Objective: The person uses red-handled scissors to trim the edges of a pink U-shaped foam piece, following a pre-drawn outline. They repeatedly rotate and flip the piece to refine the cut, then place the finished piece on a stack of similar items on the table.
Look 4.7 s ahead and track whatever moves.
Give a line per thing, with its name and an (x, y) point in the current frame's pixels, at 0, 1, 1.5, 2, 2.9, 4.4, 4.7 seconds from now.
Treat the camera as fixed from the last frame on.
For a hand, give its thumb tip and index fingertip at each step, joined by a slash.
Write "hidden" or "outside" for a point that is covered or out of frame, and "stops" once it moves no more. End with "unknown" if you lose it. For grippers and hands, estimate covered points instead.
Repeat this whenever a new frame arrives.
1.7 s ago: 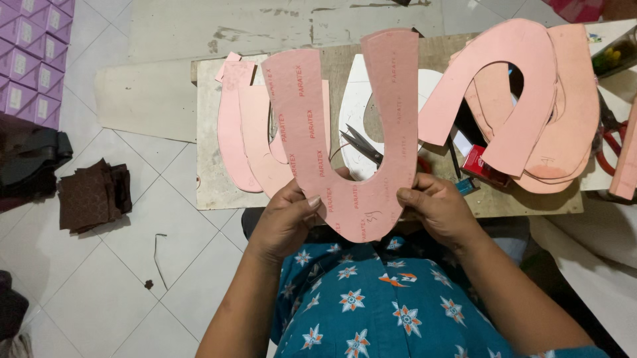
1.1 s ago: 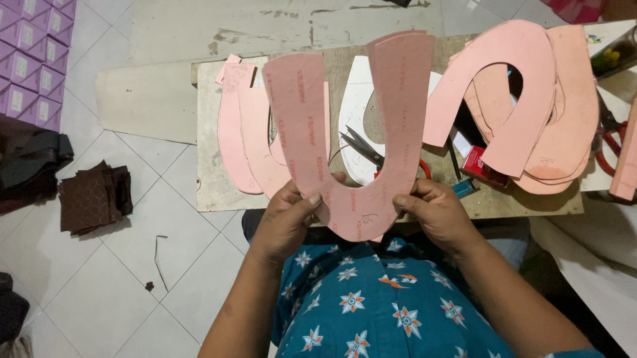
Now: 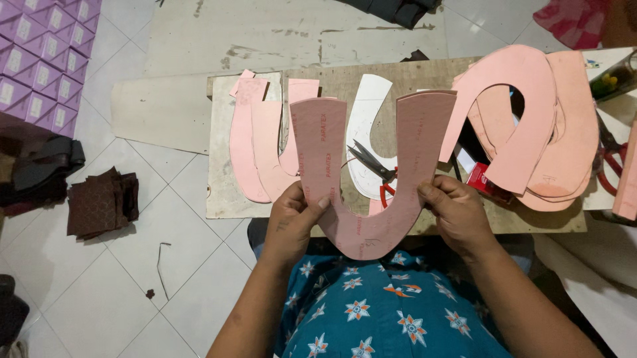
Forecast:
left hand: (326, 199)/(329, 186) (326, 202)/(331, 190) (324, 200)/(329, 199) (295, 187)/(332, 179) (291, 183)/(325, 175) (314, 199)/(318, 190) (317, 199)/(320, 193)
right hand: (425, 188)/(415, 186) (422, 193)/(415, 187) (421, 195)/(414, 191) (421, 193)/(415, 191) (394, 221)/(389, 221) (436, 181)/(428, 182) (435, 178)/(427, 177)

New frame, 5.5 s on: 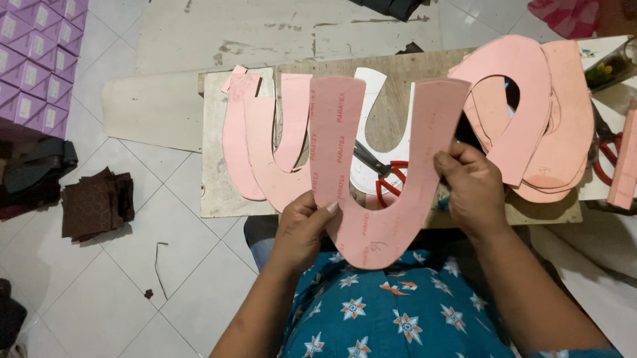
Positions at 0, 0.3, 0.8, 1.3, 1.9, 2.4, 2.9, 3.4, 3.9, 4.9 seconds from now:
pink U-shaped piece printed PARATEX: (370, 236) (359, 211) (356, 210) (359, 214) (359, 239) (362, 241) (359, 212) (362, 207) (361, 204) (349, 196)
left hand: (330, 204)/(341, 197) (330, 194)/(341, 184) (329, 191)/(338, 181) (325, 196)/(332, 187) (309, 195)/(319, 185) (313, 197)/(321, 192) (295, 170)/(304, 160) (333, 199)/(337, 194) (323, 187)/(329, 178) (324, 187)/(320, 161)
right hand: (440, 157)/(440, 147) (363, 242)/(376, 182) (349, 256)/(359, 180) (365, 231)/(387, 172) (434, 158)/(430, 148) (432, 159)/(427, 148) (407, 182)/(403, 175) (420, 186)/(414, 174) (410, 186)/(398, 178) (376, 223)/(368, 219)

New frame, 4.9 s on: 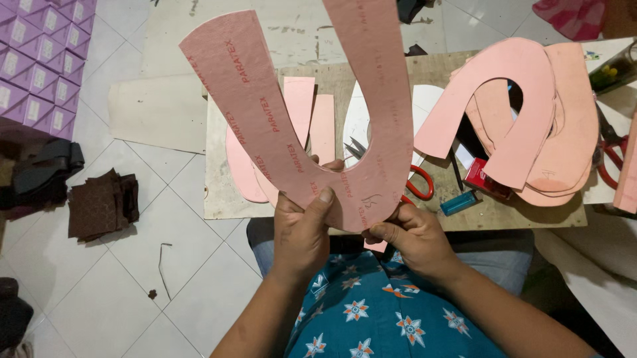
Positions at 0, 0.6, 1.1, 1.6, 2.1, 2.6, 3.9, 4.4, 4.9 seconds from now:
pink U-shaped piece printed PARATEX: (350, 199) (361, 224) (360, 235) (362, 246) (363, 252) (366, 249) (371, 243) (365, 245) (370, 238)
left hand: (325, 191)/(321, 164) (335, 209)/(341, 193) (339, 220)/(345, 203) (307, 191)/(318, 180) (306, 193)/(317, 182) (303, 173)/(311, 163) (341, 211)/(351, 201) (338, 219)/(348, 209) (335, 202)/(346, 192)
right hand: (378, 226)/(369, 222) (417, 182)/(404, 174) (424, 182)/(410, 181) (416, 190)/(404, 185) (416, 194)/(404, 190) (418, 194)/(405, 186) (443, 187)/(435, 180) (440, 190)/(432, 178) (435, 190)/(422, 184)

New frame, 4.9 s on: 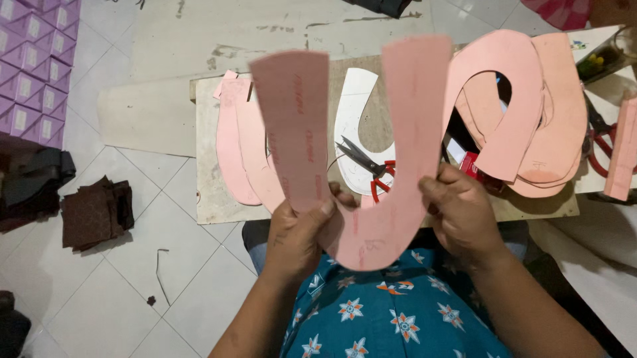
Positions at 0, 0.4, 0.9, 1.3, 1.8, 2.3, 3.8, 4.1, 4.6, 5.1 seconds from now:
pink U-shaped piece printed PARATEX: (364, 236) (355, 206) (359, 213) (361, 216) (360, 215) (360, 215) (361, 204) (361, 193) (333, 182) (335, 187)
plain pink U-shaped piece: hidden (354, 211) hidden hidden hidden hidden (369, 218) (394, 218) (364, 212) (367, 211)
left hand: (328, 201)/(338, 191) (314, 172)/(315, 154) (330, 196)/(332, 179) (333, 200)/(332, 174) (334, 197)/(331, 170) (335, 200)/(335, 177) (337, 197)/(322, 172) (342, 207)/(311, 170) (297, 184)/(284, 156) (329, 208)/(325, 174)
right hand: (427, 185)/(414, 180) (394, 200)/(381, 203) (396, 213)/(386, 204) (396, 207)/(383, 202) (392, 207)/(383, 205) (392, 211)/(382, 204) (391, 208)/(386, 203) (392, 196)/(390, 190) (376, 196)/(379, 180) (409, 186)/(402, 183)

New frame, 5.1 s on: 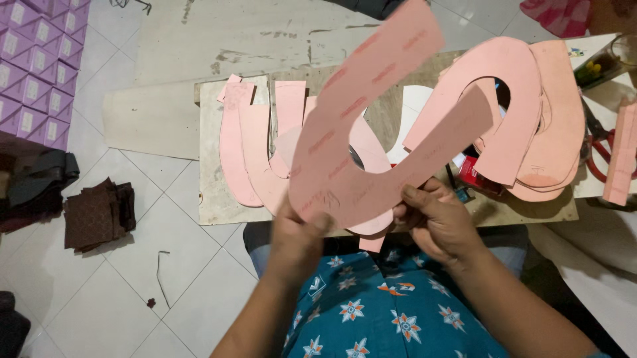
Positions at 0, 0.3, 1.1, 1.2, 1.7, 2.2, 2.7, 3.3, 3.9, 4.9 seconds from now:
pink U-shaped piece printed PARATEX: (336, 189) (311, 182) (296, 176) (290, 162) (293, 151) (338, 195) (333, 194) (328, 207) (335, 216) (333, 217)
red-handled scissors: (375, 168) (375, 168) (375, 168) (380, 179) (393, 191) (417, 183) (421, 182) (399, 207) (409, 175) (423, 170)
left hand: (330, 209)/(327, 176) (346, 204)/(351, 196) (328, 199)/(329, 194) (322, 194)/(328, 198) (282, 190)/(310, 183) (315, 201)/(264, 154) (304, 194)/(263, 153) (303, 201)/(300, 177) (298, 206)/(300, 183) (304, 210)/(303, 188)
right hand: (409, 189)/(403, 186) (392, 207)/(388, 198) (395, 201)/(408, 174) (393, 199)/(402, 172) (400, 195)/(406, 175) (437, 184)/(428, 199) (415, 239)/(413, 204) (388, 229)/(398, 193) (404, 193)/(428, 177) (422, 190)/(450, 175)

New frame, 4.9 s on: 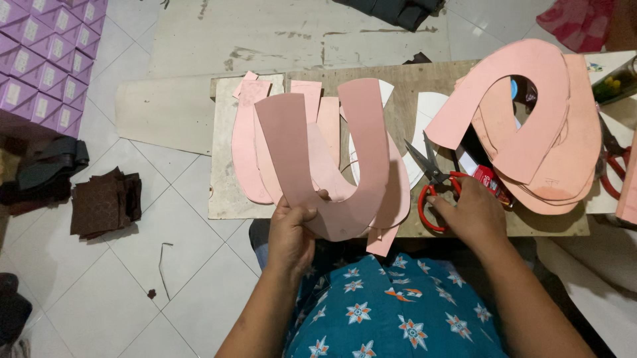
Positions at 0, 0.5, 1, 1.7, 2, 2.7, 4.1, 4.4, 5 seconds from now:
pink U-shaped piece printed PARATEX: (340, 219) (341, 218) (344, 143) outside outside outside outside outside outside
red-handled scissors: (436, 177) (434, 173) (472, 149) (492, 111) (464, 132) (465, 64) (449, 111) (447, 114) (445, 117)
left hand: (311, 211)/(311, 188) (312, 215)/(317, 191) (355, 233)/(358, 210) (324, 152)/(329, 135) (291, 99)/(297, 84) (304, 100)/(310, 85) (319, 135)/(320, 119) (319, 137)/(322, 121) (320, 141)/(321, 126)
right hand: (430, 198)/(459, 184) (425, 204)/(453, 183) (470, 192)/(455, 175) (457, 140)/(477, 117) (445, 139)/(444, 126) (417, 89)/(438, 62) (412, 132)/(423, 114) (411, 134)/(424, 115) (411, 138)/(424, 121)

